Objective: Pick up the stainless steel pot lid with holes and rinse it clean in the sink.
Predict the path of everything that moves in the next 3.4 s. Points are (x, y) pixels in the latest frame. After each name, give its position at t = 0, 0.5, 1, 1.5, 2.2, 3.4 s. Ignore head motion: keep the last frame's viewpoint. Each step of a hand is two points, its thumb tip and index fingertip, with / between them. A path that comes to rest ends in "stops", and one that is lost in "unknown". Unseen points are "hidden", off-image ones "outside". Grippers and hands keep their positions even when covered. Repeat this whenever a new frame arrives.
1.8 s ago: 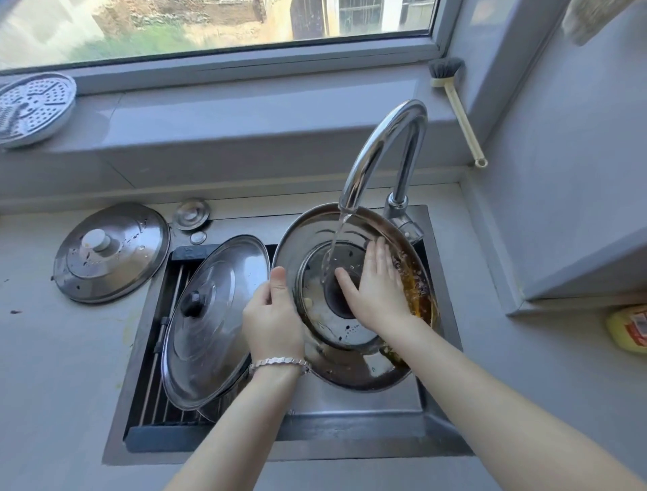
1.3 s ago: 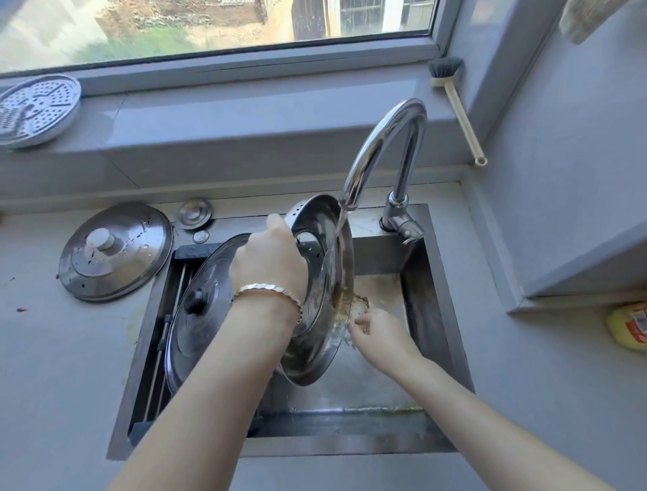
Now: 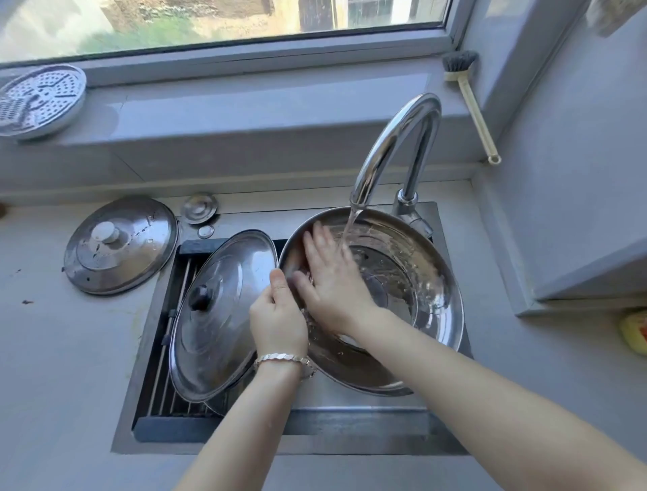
steel lid with glass center and dark knob: (370, 300) (317, 244) (309, 253) (326, 286) (406, 364) (349, 309)
left hand: (270, 265)/(291, 305) (216, 244)/(241, 285) (214, 251)/(238, 293) (253, 267)/(271, 290) (351, 328)/(341, 344) (288, 266)/(315, 305)
right hand: (296, 266)/(309, 227) (338, 355)/(313, 328) (340, 361)/(329, 317) (388, 346)/(377, 322) (444, 326)/(425, 325) (329, 238)/(343, 219)

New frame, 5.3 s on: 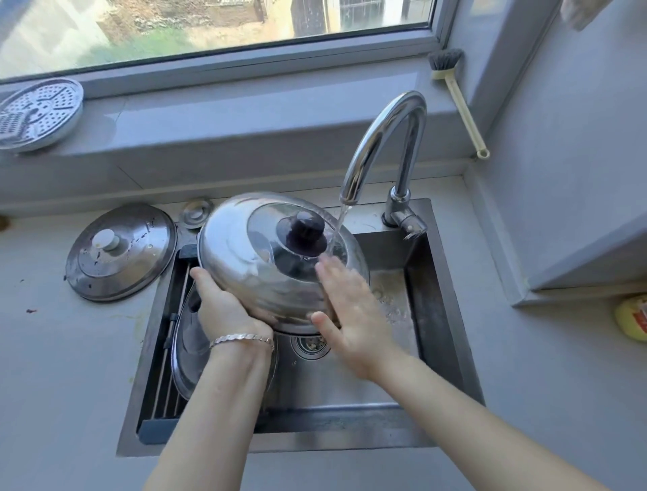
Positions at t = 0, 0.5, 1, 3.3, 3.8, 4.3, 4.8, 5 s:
steel lid with glass center and dark knob: (284, 261) (288, 266) (292, 270) (356, 317) (376, 318) (354, 313) (376, 307) (371, 318)
right hand: (315, 298)/(317, 254) (341, 252)/(350, 230) (336, 267)/(349, 248) (378, 250)/(382, 244) (424, 277)/(401, 312) (393, 343)/(379, 333) (417, 283)/(411, 272) (422, 290)/(418, 290)

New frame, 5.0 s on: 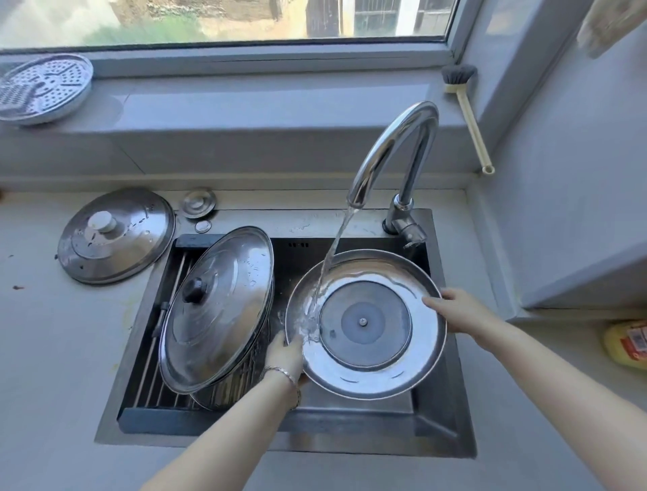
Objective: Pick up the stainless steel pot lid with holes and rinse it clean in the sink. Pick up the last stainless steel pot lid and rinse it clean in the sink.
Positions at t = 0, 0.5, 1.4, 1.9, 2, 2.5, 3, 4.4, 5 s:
steel lid with glass center and dark knob: (365, 323) (341, 332) (385, 322) (391, 356) (393, 358) (315, 332) (192, 331) (197, 345) (189, 344)
left hand: (300, 337)/(306, 331) (296, 331)/(293, 325) (329, 303)/(329, 303) (301, 358)/(306, 359) (299, 360)/(306, 361) (235, 336)/(234, 309) (166, 336)/(148, 323) (146, 326)/(148, 314) (108, 225)/(115, 212)
right hand: (417, 299)/(413, 299) (382, 242)/(386, 227) (398, 297)/(414, 320) (420, 306)/(447, 335) (419, 306)/(446, 334) (334, 253)/(340, 271) (191, 278)/(213, 291) (190, 275)/(209, 264) (155, 247)/(163, 249)

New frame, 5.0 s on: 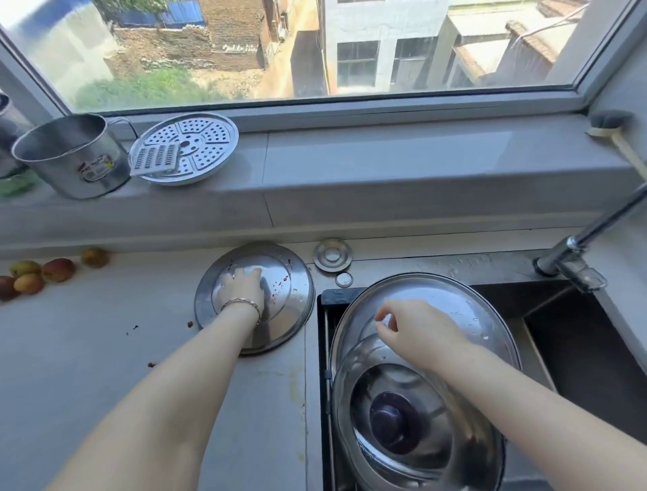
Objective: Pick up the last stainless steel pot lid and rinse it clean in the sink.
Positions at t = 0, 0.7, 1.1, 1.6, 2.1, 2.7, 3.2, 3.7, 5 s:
steel lid with white knob: (255, 298) (499, 356) outside outside (620, 348) (608, 345) (615, 349) (597, 346) (608, 330)
chrome faucet handle: (584, 276) (584, 276) (584, 276) (584, 276) (590, 270) (600, 276) (611, 277) stops
left hand: (257, 286)/(257, 270) (501, 301)/(483, 273) outside (626, 347)/(619, 368) (560, 323)/(576, 336) (537, 321)/(567, 334) (544, 319)/(568, 338) (537, 335)/(516, 331) (552, 342)/(541, 334)
right hand: (377, 314)/(373, 314) (570, 280)/(563, 295) outside outside (594, 279)/(604, 286) (598, 294)/(605, 293) (599, 287)/(597, 271) (581, 387)/(533, 327) (568, 302)/(574, 267)

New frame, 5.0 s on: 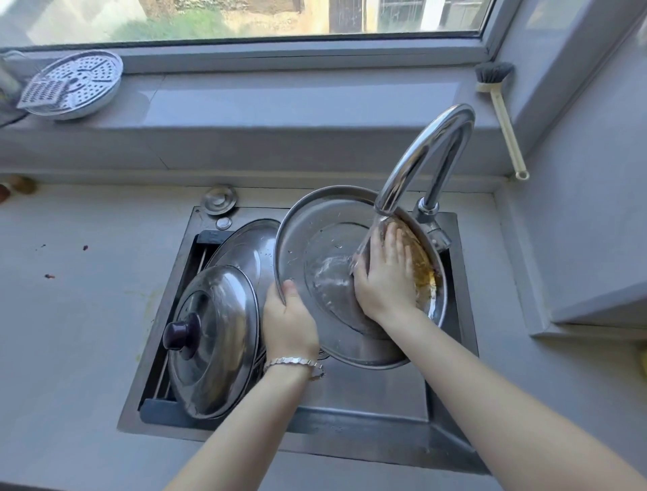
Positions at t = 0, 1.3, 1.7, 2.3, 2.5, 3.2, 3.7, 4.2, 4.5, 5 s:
steel lid with white knob: (359, 276) (347, 323) (362, 277) (394, 297) (389, 292) (368, 259) (390, 322) (385, 316) (374, 295) (358, 294)
left hand: (280, 276)/(292, 272) (307, 278)/(301, 274) (284, 247)/(292, 269) (296, 255)/(306, 258) (296, 250)/(307, 286) (282, 244)/(298, 279) (355, 297)/(362, 326) (339, 267)/(348, 307) (306, 254)/(334, 283) (293, 252)/(327, 284)
right hand: (356, 252)/(382, 222) (379, 334)/(381, 307) (364, 246)/(399, 226) (312, 294)/(314, 239) (351, 248)/(358, 205) (332, 332)/(308, 295) (386, 349)/(381, 338) (374, 279)/(358, 232) (319, 276)/(335, 233) (315, 245)/(346, 212)

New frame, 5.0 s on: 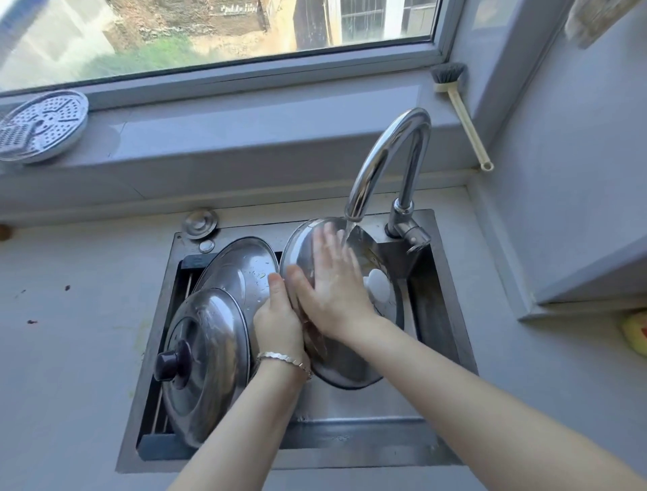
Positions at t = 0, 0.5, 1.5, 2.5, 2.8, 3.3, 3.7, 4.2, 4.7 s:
steel lid with white knob: (342, 302) (332, 302) (308, 279) (304, 268) (355, 317) (347, 320) (321, 290) (303, 291) (307, 297)
left hand: (273, 268)/(310, 296) (273, 273)/(292, 306) (230, 273)/(258, 286) (219, 278)/(254, 288) (264, 276)/(295, 294) (287, 262)/(313, 290) (248, 257)/(281, 268) (212, 246)/(243, 267) (237, 238)/(262, 281)
right hand: (293, 259)/(321, 223) (340, 215)/(356, 231) (351, 263)/(353, 239) (348, 290)/(362, 251) (374, 226)/(351, 230) (320, 234)/(307, 227) (318, 349)/(289, 321) (327, 241)/(330, 266) (326, 251)/(335, 272)

